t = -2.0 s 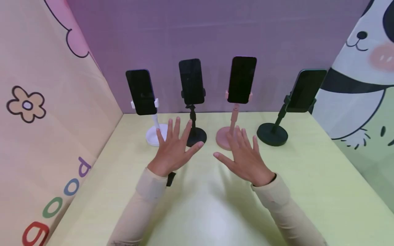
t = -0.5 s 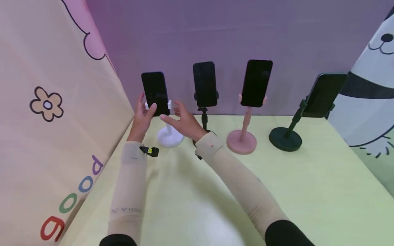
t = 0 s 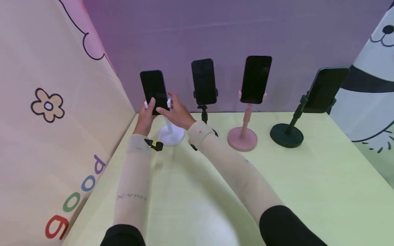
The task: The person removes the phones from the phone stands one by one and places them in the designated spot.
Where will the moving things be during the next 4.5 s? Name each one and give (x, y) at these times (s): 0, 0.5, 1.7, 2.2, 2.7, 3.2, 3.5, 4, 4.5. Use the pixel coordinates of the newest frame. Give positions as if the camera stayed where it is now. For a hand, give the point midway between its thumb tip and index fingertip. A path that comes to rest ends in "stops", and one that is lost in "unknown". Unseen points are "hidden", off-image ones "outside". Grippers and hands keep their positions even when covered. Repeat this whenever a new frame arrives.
white phone stand: (169, 126) (168, 126) (171, 128) (173, 133) (176, 139) (182, 146) (189, 151) (205, 155) (220, 156)
blue-edged smartphone: (155, 92) (154, 92) (157, 97) (160, 103) (165, 108) (174, 114) (182, 118) (202, 122) (222, 123)
left hand: (156, 97) (157, 98) (156, 104) (160, 109) (167, 116) (176, 121) (183, 125) (201, 127) (222, 126)
right hand: (164, 100) (162, 99) (167, 106) (170, 111) (176, 119) (186, 119) (192, 128) (211, 135) (226, 133)

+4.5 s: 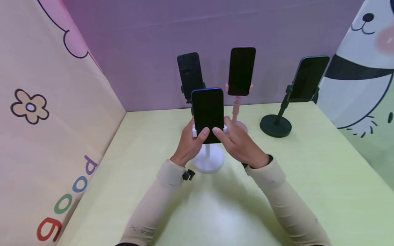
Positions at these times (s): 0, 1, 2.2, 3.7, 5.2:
white phone stand: (208, 148) (213, 148) (210, 148) (210, 149) (210, 156)
blue-edged smartphone: (208, 115) (215, 117) (215, 116) (216, 117) (216, 121)
left hand: (209, 119) (217, 121) (217, 127) (203, 135) (199, 135)
right hand: (214, 125) (220, 121) (208, 105) (208, 107) (210, 111)

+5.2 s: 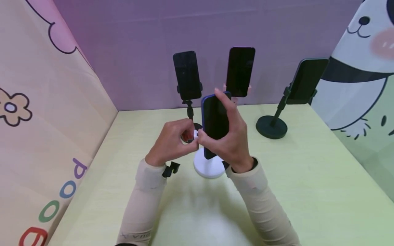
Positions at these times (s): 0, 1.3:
right hand: (210, 114) (217, 117)

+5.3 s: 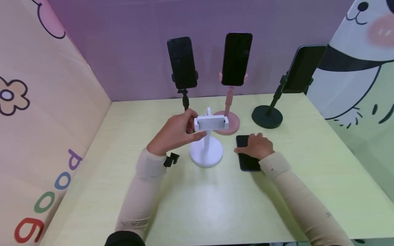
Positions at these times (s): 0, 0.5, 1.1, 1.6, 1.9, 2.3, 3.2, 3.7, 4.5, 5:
white phone stand: (207, 139) (209, 140) (206, 140) (191, 141) (181, 142) (167, 137) (149, 120) (146, 114) stops
left hand: (203, 128) (213, 128) (210, 129) (194, 130) (185, 131) (168, 126) (148, 112) (145, 107) stops

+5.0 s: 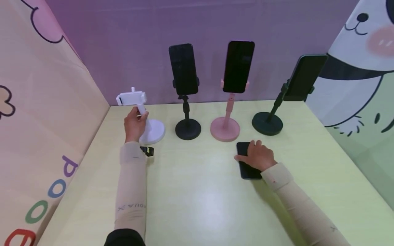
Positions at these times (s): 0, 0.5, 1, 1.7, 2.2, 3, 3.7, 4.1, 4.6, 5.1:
black phone stand: (186, 109) (186, 109) (186, 109) (186, 109) (187, 110) (187, 110) (187, 111) (187, 112) (186, 113) (187, 120)
black smartphone: (183, 70) (183, 70) (183, 70) (183, 70) (183, 69) (188, 71) (189, 73) (188, 73) (187, 73) (188, 80)
left hand: (146, 111) (142, 112) (154, 115) (175, 87) (181, 79) (186, 82) (185, 84) (185, 85) (184, 85) (185, 93)
right hand: (246, 151) (246, 151) (226, 131) (203, 96) (194, 79) (196, 82) (197, 84) (196, 84) (195, 85) (196, 92)

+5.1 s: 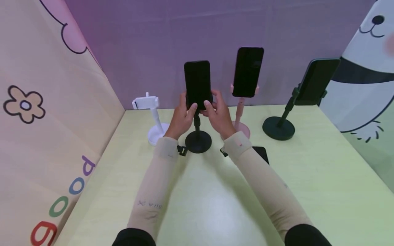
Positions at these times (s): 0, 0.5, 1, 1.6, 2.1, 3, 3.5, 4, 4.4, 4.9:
black phone stand: (197, 123) (199, 133) (201, 142) (202, 151) (203, 155) (202, 156) stops
black smartphone: (198, 85) (200, 94) (203, 103) (206, 113) (207, 117) (203, 115) (201, 115) (204, 115) stops
left hand: (195, 97) (198, 108) (201, 117) (205, 127) (208, 127) (206, 129) (194, 137) (192, 137) (191, 139) (189, 139)
right hand: (206, 96) (209, 105) (212, 115) (214, 126) (215, 132) (207, 111) (200, 109) (204, 109) stops

